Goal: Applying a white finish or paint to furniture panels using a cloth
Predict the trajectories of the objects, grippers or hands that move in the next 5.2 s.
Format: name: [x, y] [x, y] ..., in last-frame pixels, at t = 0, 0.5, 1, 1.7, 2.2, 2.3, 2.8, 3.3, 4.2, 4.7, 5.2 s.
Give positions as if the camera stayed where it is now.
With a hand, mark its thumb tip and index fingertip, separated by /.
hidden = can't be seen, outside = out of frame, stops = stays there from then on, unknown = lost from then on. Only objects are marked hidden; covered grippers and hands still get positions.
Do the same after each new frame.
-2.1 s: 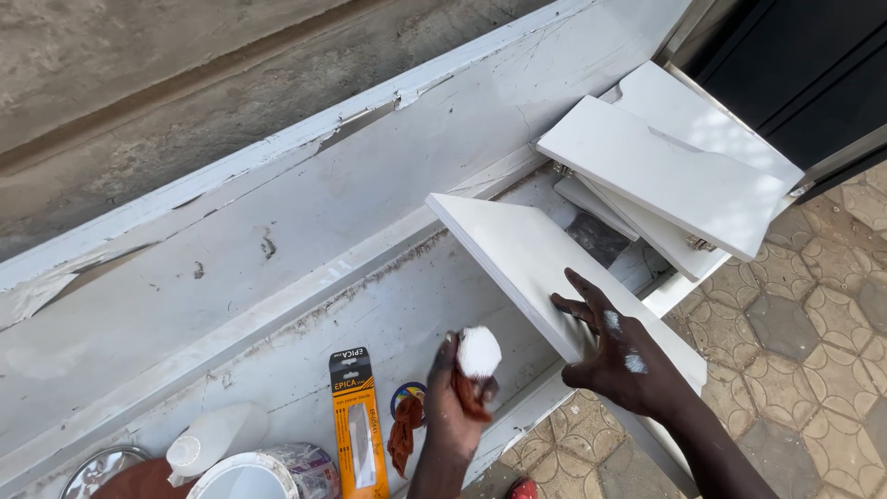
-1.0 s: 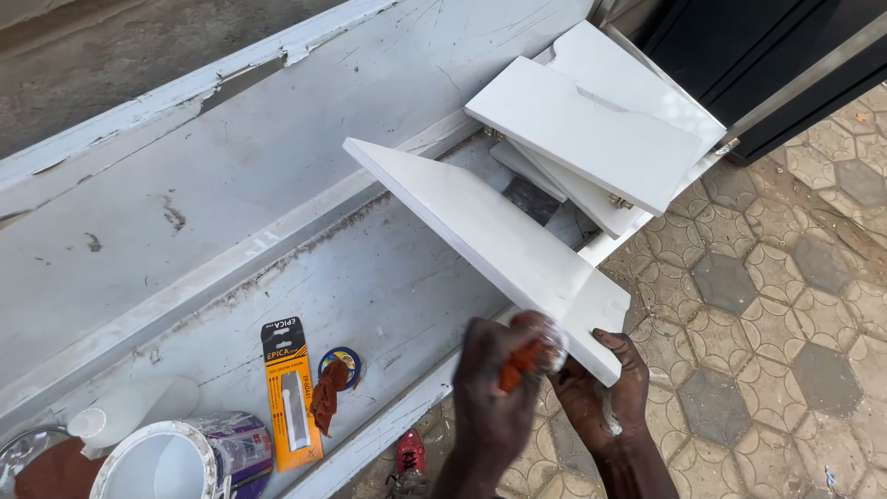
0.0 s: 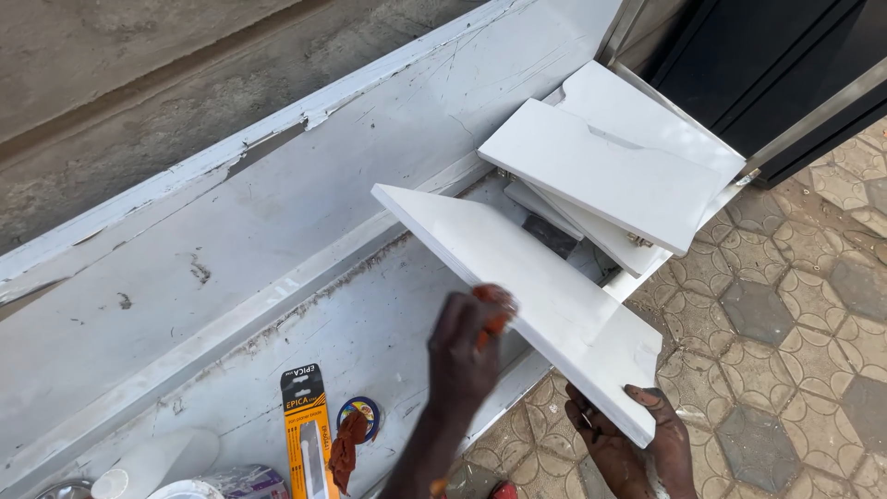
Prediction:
large white cabinet door panel: [529, 298] [535, 295] [538, 304] [537, 304] [507, 311] [502, 314] [488, 311] [495, 302] [489, 287] [482, 282] [486, 295]
paint-soaked cloth pad: [492, 308] [413, 236] [405, 227] [383, 269] [380, 354] [359, 381] [355, 474] [373, 479] [379, 441] [488, 390] [442, 410]
left hand: [503, 313]/[511, 314] [421, 229]/[417, 224] [410, 232]/[412, 225] [371, 267]/[386, 252] [350, 351]/[367, 338] [321, 379]/[354, 363] [321, 472]/[339, 449] [346, 496]/[355, 456] [422, 443]/[416, 434] [492, 405]/[485, 397] [462, 425]/[450, 407]
right hand: [631, 391]/[607, 374] [628, 392]/[610, 382] [621, 402]/[617, 392] [611, 408]/[606, 398] [516, 410]/[517, 409] [483, 415]/[480, 410] [450, 404]/[442, 396] [519, 399]/[495, 396] [515, 350]/[477, 378] [524, 332]/[516, 346] [518, 361]/[475, 375]

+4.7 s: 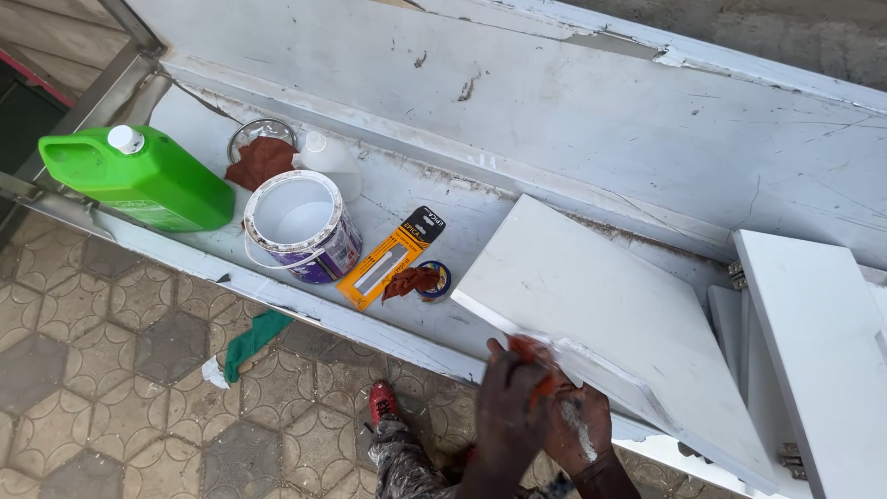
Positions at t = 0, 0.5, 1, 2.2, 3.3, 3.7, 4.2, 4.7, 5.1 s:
large white cabinet door panel: [599, 322] [605, 320] [605, 329] [576, 340] [565, 348] stops
paint-soaked cloth pad: [534, 360] [494, 327] [449, 307] [416, 358] [284, 297] [243, 217] [315, 221] [298, 245] [266, 243]
left hand: [523, 371]/[526, 361] [492, 352]/[501, 333] [454, 330]/[461, 315] [396, 348]/[414, 359] [269, 283]/[294, 285] [247, 210]/[257, 205] [317, 221]/[320, 215] [294, 247]/[303, 238] [265, 246]/[279, 241]
right hand: [584, 385]/[565, 384] [574, 377]/[533, 346] [583, 367]/[523, 344] [515, 399]/[489, 369] [390, 394]/[377, 399] [327, 265]/[346, 261] [338, 211]/[341, 203] [343, 196]/[343, 194] [337, 195]/[336, 194]

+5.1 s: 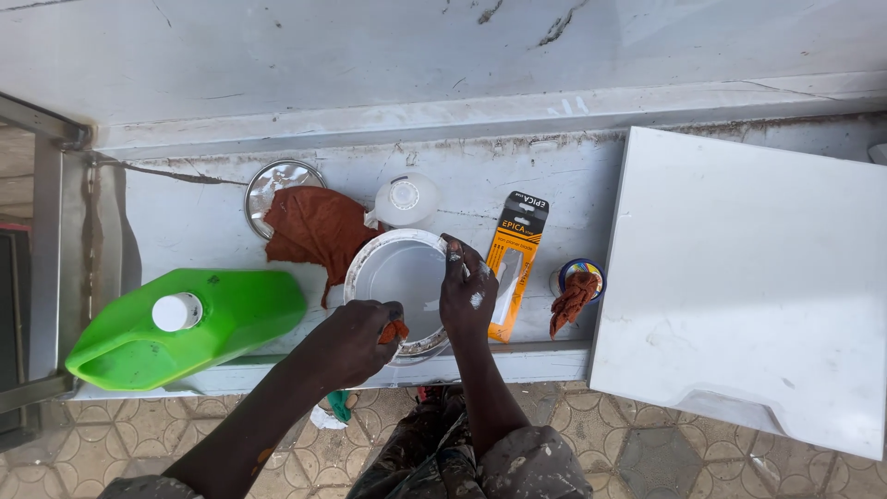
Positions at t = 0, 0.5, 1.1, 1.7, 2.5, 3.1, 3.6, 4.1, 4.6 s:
paint-soaked cloth pad: [394, 331] [376, 322] [403, 287] [381, 328] [372, 368] [359, 384] [378, 356] [403, 290] [400, 318]
purple and white paint bucket: [403, 292] [401, 297] [386, 314] [387, 304] stops
translucent plastic bottle: [406, 201] [406, 201] [406, 201] [410, 207] [435, 216] [493, 271] stops
left hand: [399, 339]/[402, 320] [379, 324]/[380, 310] [408, 297]/[400, 278] [385, 327]/[382, 314] [380, 372]/[370, 367] [370, 370]/[367, 372] [363, 333]/[377, 323] [408, 294]/[401, 289] [407, 315]/[397, 310]
right hand: [455, 244]/[444, 240] [446, 243]/[435, 239] [421, 231]/[400, 230] [433, 259]/[421, 250] [433, 261]/[423, 253] [438, 258]/[436, 267] [441, 265]/[435, 270] [436, 263]/[428, 264] [434, 259]/[427, 260]

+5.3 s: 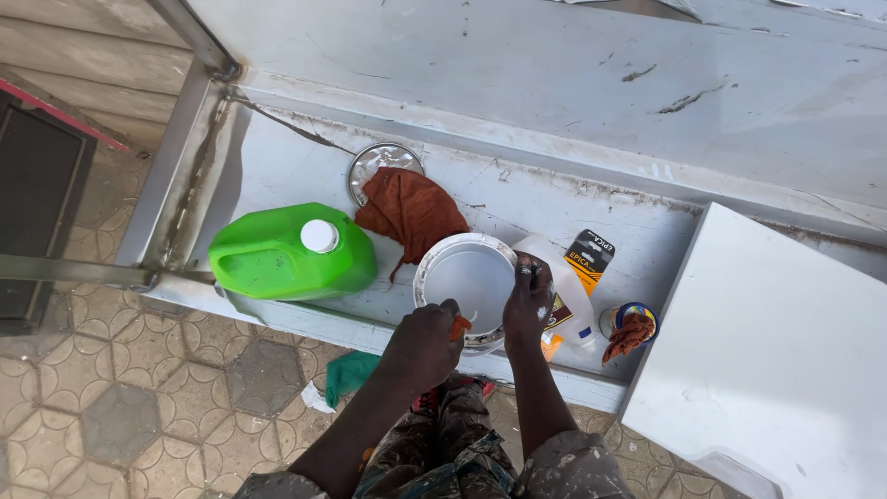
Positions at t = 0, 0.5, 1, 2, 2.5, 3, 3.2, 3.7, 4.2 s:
large white cabinet door panel: [776, 367] [776, 367] [776, 367] [776, 367] [776, 367] [791, 381] [784, 373] stops
paint-soaked cloth pad: [460, 326] [451, 328] [475, 281] [444, 332] [629, 472] outside [713, 476] [740, 483] [713, 464]
left hand: [459, 336]/[456, 319] [451, 339]/[448, 319] [474, 291]/[469, 276] [464, 325]/[456, 320] [626, 457]/[618, 450] outside [718, 481]/[717, 468] [728, 478]/[729, 475] [716, 476]/[721, 471]
right hand: [523, 262]/[514, 265] [520, 262]/[512, 261] [531, 296]/[526, 275] [511, 310]/[513, 302] [702, 498]/[666, 492] outside/[784, 491] outside/[777, 493] outside/[754, 482] outside/[755, 484]

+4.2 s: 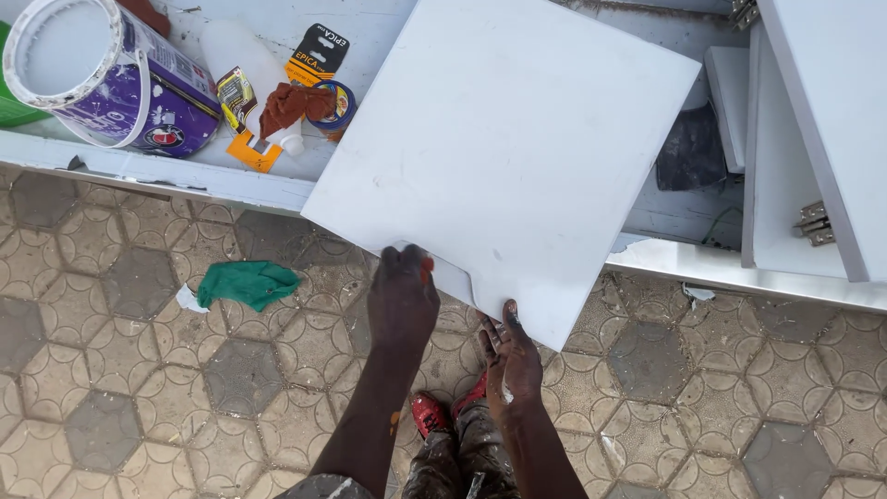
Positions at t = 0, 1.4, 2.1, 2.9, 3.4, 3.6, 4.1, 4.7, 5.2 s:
paint-soaked cloth pad: [424, 268] [424, 300] [402, 254] [311, 307] [118, 279] [46, 209] outside outside outside
flat rust-brown cloth: [147, 15] [147, 15] [147, 15] [147, 15] [147, 15] [147, 15] [147, 15] [142, 43] [108, 6]
left hand: [430, 281]/[431, 273] [427, 299]/[429, 287] [408, 257]/[404, 252] [301, 292]/[302, 296] [76, 252]/[126, 261] outside/[48, 179] outside outside outside
right hand: [503, 316]/[502, 300] [536, 326]/[526, 298] [513, 318]/[505, 297] [421, 326]/[407, 328] [256, 257]/[245, 262] [185, 218]/[174, 223] outside [154, 41]/[188, 31] outside

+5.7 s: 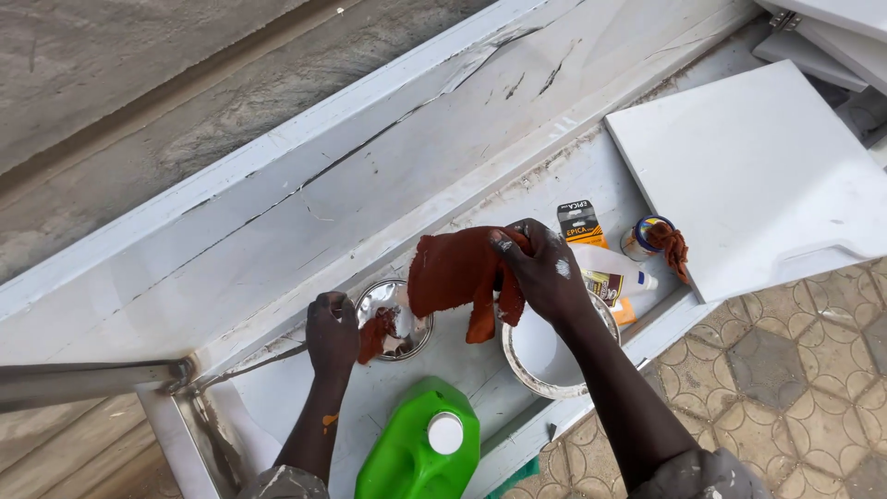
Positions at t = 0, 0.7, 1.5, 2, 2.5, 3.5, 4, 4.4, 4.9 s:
paint-soaked cloth pad: [385, 330] [406, 310] [399, 306] [523, 283] [647, 353] [749, 439] [756, 453] [761, 468] [654, 418]
flat rust-brown cloth: [464, 274] [496, 281] [474, 255] [457, 267] stops
left hand: [349, 298]/[345, 295] [401, 329]/[402, 293] [399, 315]/[385, 295] [532, 345]/[502, 299] [628, 417]/[628, 419] outside outside/[713, 492] outside [640, 419]/[630, 449]
right hand: [497, 231]/[502, 245] [544, 245]/[540, 250] [481, 286]/[485, 250] [528, 307]/[502, 278] [637, 351]/[610, 333] [729, 412]/[705, 416] [761, 448]/[748, 402] [766, 471]/[747, 425] [660, 407]/[619, 418]

